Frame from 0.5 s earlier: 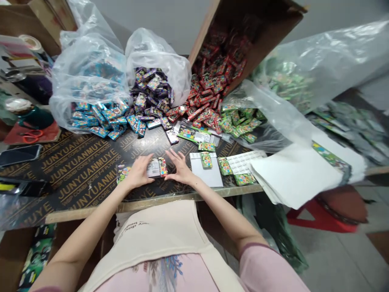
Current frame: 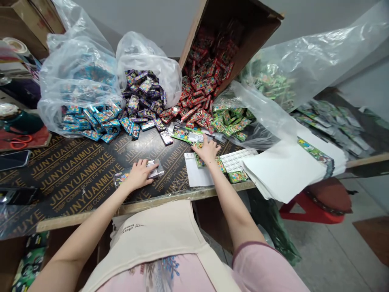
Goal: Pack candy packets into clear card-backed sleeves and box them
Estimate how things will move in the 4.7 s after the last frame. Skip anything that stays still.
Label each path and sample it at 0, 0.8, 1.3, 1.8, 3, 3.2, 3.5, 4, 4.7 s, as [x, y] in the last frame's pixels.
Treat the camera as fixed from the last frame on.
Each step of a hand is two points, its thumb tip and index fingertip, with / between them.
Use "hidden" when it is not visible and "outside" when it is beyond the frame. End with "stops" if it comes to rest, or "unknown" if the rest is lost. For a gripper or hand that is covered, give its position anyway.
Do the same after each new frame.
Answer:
clear card-backed sleeve: [139, 174] [134, 175] [142, 177] [152, 178] [156, 180] stops
green candy packet: [199, 145] [161, 162] [155, 165] hidden hidden hidden hidden hidden hidden
left hand: [150, 179]/[156, 163] [153, 172]/[151, 157] [149, 179]/[145, 153] [140, 159]/[145, 161] [151, 163]/[154, 165] [149, 163]/[160, 161] [154, 163]/[160, 161] [153, 164]/[152, 164] [155, 164]/[156, 162]
right hand: [194, 144]/[205, 134] [162, 171]/[160, 152] [159, 173]/[157, 151] [155, 153]/[160, 146] [185, 148]/[183, 147] [188, 151]/[188, 152] [188, 155]/[186, 157] [163, 155]/[167, 156] [155, 156]/[157, 155]

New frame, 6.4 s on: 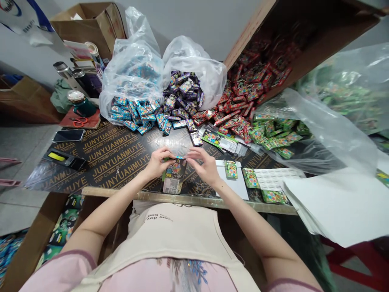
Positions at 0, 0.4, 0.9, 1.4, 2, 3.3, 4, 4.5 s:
clear card-backed sleeve: [174, 175] [172, 176] [170, 176] [141, 145] [112, 140] stops
clear card-backed sleeve: [219, 141] [219, 141] [219, 141] [221, 141] [220, 129] [168, 169] [178, 162] [181, 169]
left hand: [176, 160]/[177, 160] [174, 161]/[173, 160] [176, 160]/[171, 160] [143, 154]/[142, 148] [140, 143]/[135, 135] [171, 156]/[174, 159] [174, 168]/[175, 163] [170, 149]/[175, 155]
right hand: [189, 158]/[189, 151] [173, 158]/[180, 157] [171, 158]/[178, 156] [198, 144]/[202, 136] [224, 131]/[223, 132] [179, 151]/[180, 139] [180, 165]/[181, 156] [195, 150]/[186, 152]

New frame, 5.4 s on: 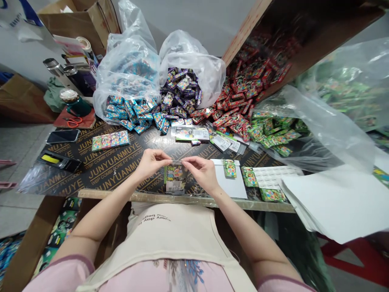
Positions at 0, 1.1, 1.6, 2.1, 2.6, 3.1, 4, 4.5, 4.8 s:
clear card-backed sleeve: [176, 178] [167, 163] [146, 162] [144, 163] [149, 161] [159, 167] [152, 172] stops
blue candy packet: [159, 120] [159, 120] [163, 132] [167, 156] [173, 157] [178, 161] hidden hidden hidden
purple candy packet: [196, 143] [196, 143] [196, 143] [196, 143] [196, 143] [196, 143] [190, 167] [189, 165] [191, 169]
left hand: [173, 161]/[171, 162] [152, 148]/[150, 149] [133, 159]/[130, 157] [163, 159]/[161, 156] [157, 170]/[159, 145] [163, 176]/[165, 149] [164, 184]/[173, 166] [167, 179]/[172, 161] [167, 181]/[171, 163]
right hand: [184, 163]/[182, 163] [178, 144]/[177, 136] [166, 131]/[163, 127] [171, 167]/[170, 147] [174, 166]/[174, 149] [174, 170]/[177, 147] [188, 162]/[190, 152] [190, 174]/[188, 154] [196, 175]/[185, 158]

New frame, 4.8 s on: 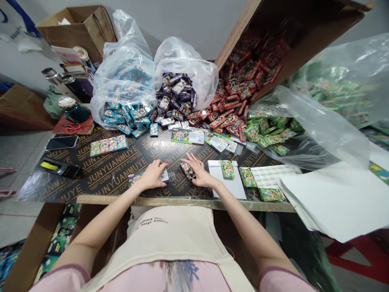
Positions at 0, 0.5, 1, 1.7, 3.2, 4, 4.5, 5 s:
clear card-backed sleeve: [149, 178] [146, 175] [152, 174] [154, 170] [153, 173] [147, 176] [153, 170] [168, 168]
purple candy packet: [188, 171] [185, 176] [178, 176] [182, 173] hidden hidden hidden hidden
red candy packet: hidden hidden hidden hidden [189, 160] [182, 162] [174, 166] [180, 168]
left hand: [165, 184]/[168, 166] [163, 181]/[163, 155] [167, 185]/[170, 156] [169, 181]/[173, 151] [167, 177]/[170, 164] [163, 182]/[166, 170] [166, 180]/[160, 149] [177, 177]/[172, 150]
right hand: [193, 177]/[183, 160] [186, 182]/[184, 161] [181, 184]/[175, 163] [184, 180]/[179, 162] [187, 161]/[188, 151] [182, 169]/[177, 150] [176, 177]/[178, 149] [175, 177]/[176, 157]

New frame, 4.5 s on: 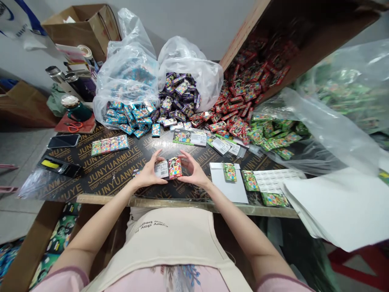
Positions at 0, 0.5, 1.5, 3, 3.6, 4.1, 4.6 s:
clear card-backed sleeve: [153, 171] [169, 170] [153, 175] [178, 178] [177, 181] [180, 182] [180, 184]
green candy packet: [250, 181] [250, 181] [178, 175] hidden hidden hidden hidden
left hand: [167, 182]/[161, 150] [178, 179]/[173, 151] [181, 170]/[181, 174] [173, 164]/[176, 162] [177, 164]/[176, 164] [178, 167]/[176, 169] [179, 167]/[186, 168]
right hand: [177, 179]/[179, 151] [176, 179]/[177, 158] [178, 193]/[180, 162] [181, 153]/[186, 148] [187, 163]/[186, 162] [187, 166]/[184, 167] [239, 162]/[237, 162]

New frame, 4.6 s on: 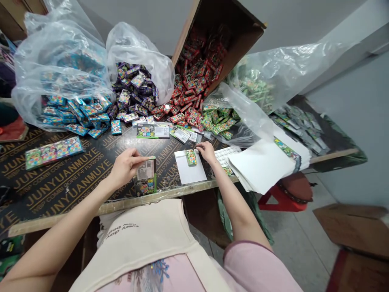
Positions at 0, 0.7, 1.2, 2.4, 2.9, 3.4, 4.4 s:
clear card-backed sleeve: [145, 176] [146, 174] [142, 175] [132, 172] [129, 174] [140, 169] [136, 176]
green candy packet: [191, 157] [191, 157] [191, 157] [197, 155] hidden hidden [205, 155]
white sticker backing sheet: [190, 167] [190, 167] [190, 167] [190, 167] [190, 167] [190, 167] [211, 159]
left hand: [142, 159]/[149, 160] [143, 159]/[142, 160] [138, 159]/[138, 161] [118, 159]/[116, 158] [137, 188]/[144, 173] [138, 160]/[139, 149] [139, 160]/[134, 161]
right hand: [197, 146]/[196, 146] [196, 140]/[198, 141] [140, 155]/[139, 143] [194, 152]/[199, 144] [184, 152]/[183, 152] [187, 148]/[185, 148] [130, 156]/[139, 154]

